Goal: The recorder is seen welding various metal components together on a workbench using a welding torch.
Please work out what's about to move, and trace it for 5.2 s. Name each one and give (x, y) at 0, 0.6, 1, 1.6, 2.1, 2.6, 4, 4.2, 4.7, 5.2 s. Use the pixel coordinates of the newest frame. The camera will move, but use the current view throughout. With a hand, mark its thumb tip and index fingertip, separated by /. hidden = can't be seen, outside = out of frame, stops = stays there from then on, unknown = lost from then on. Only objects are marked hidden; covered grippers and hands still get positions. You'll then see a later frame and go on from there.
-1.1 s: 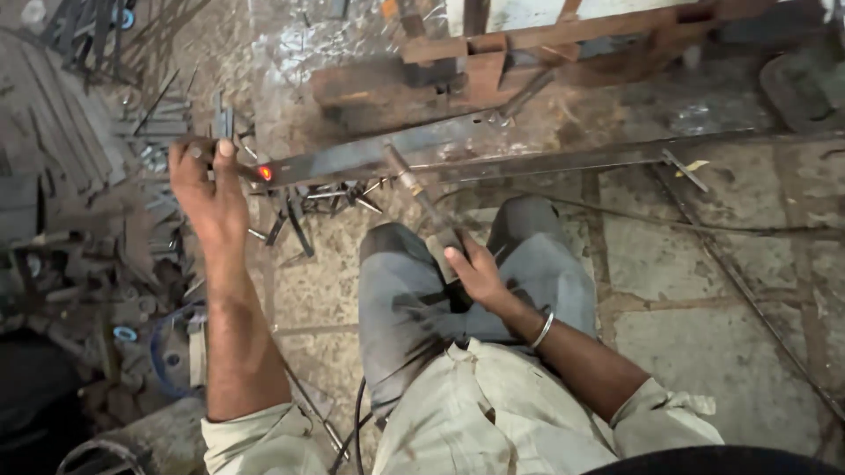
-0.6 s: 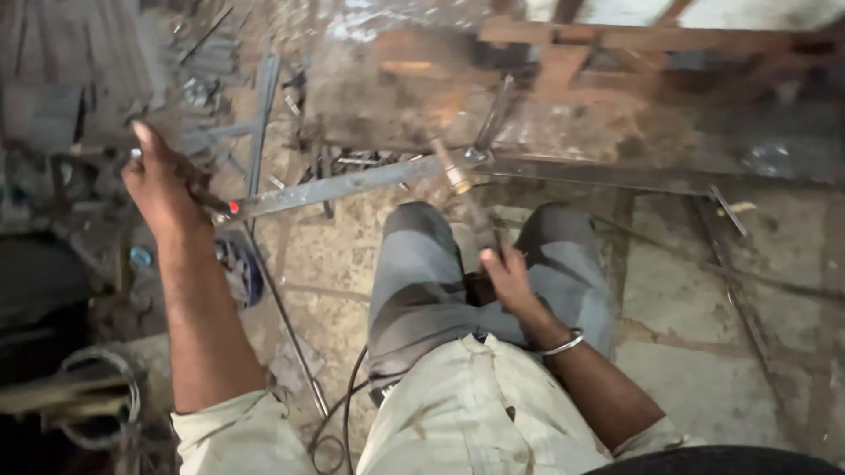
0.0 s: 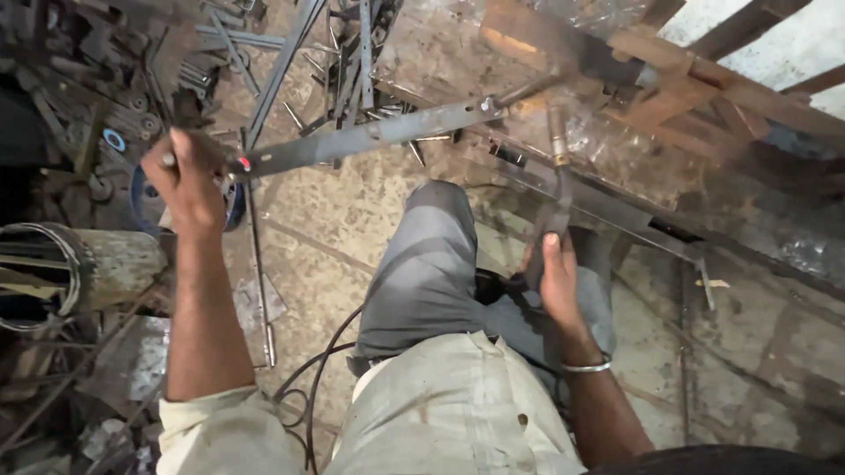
welding torch with black cable: (558, 211) (552, 207) (545, 213) (591, 234) (542, 214) (555, 204) outside outside outside outside
flat steel bar with welded end pins: (367, 137) (367, 161) (348, 160) (352, 175) (290, 209) (251, 245) (329, 138) (351, 127) (379, 117) (392, 129)
left hand: (176, 134)/(206, 165) (185, 150)/(210, 187) (152, 154)/(166, 164) (95, 296)/(139, 293) (72, 202)/(104, 243) (259, 212)/(249, 233) (339, 195)/(335, 193) (357, 173)/(358, 172) (357, 158)/(359, 157) (529, 30)/(522, 19)
right hand: (553, 235)/(537, 229) (554, 234)/(537, 235) (543, 236)/(531, 241) (556, 274)/(550, 249) (535, 244)/(523, 235) (549, 234)/(535, 235) outside/(836, 240) outside outside outside

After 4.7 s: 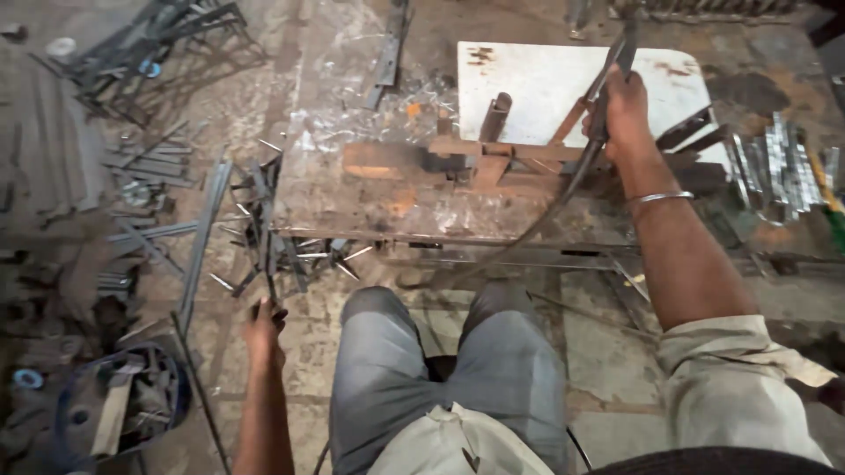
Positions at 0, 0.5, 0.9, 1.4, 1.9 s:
welding torch with black cable: (615, 77) (585, 90) (586, 95) (539, 92) (537, 105)
left hand: (265, 299)/(268, 297) (342, 154)/(337, 148) (396, 125)/(390, 120) (423, 115)/(407, 103) (479, 23)/(458, 22)
right hand: (613, 62)/(606, 81) (564, 100)/(576, 102) (563, 106)/(576, 110) (527, 93)/(536, 108) (526, 111)/(545, 110)

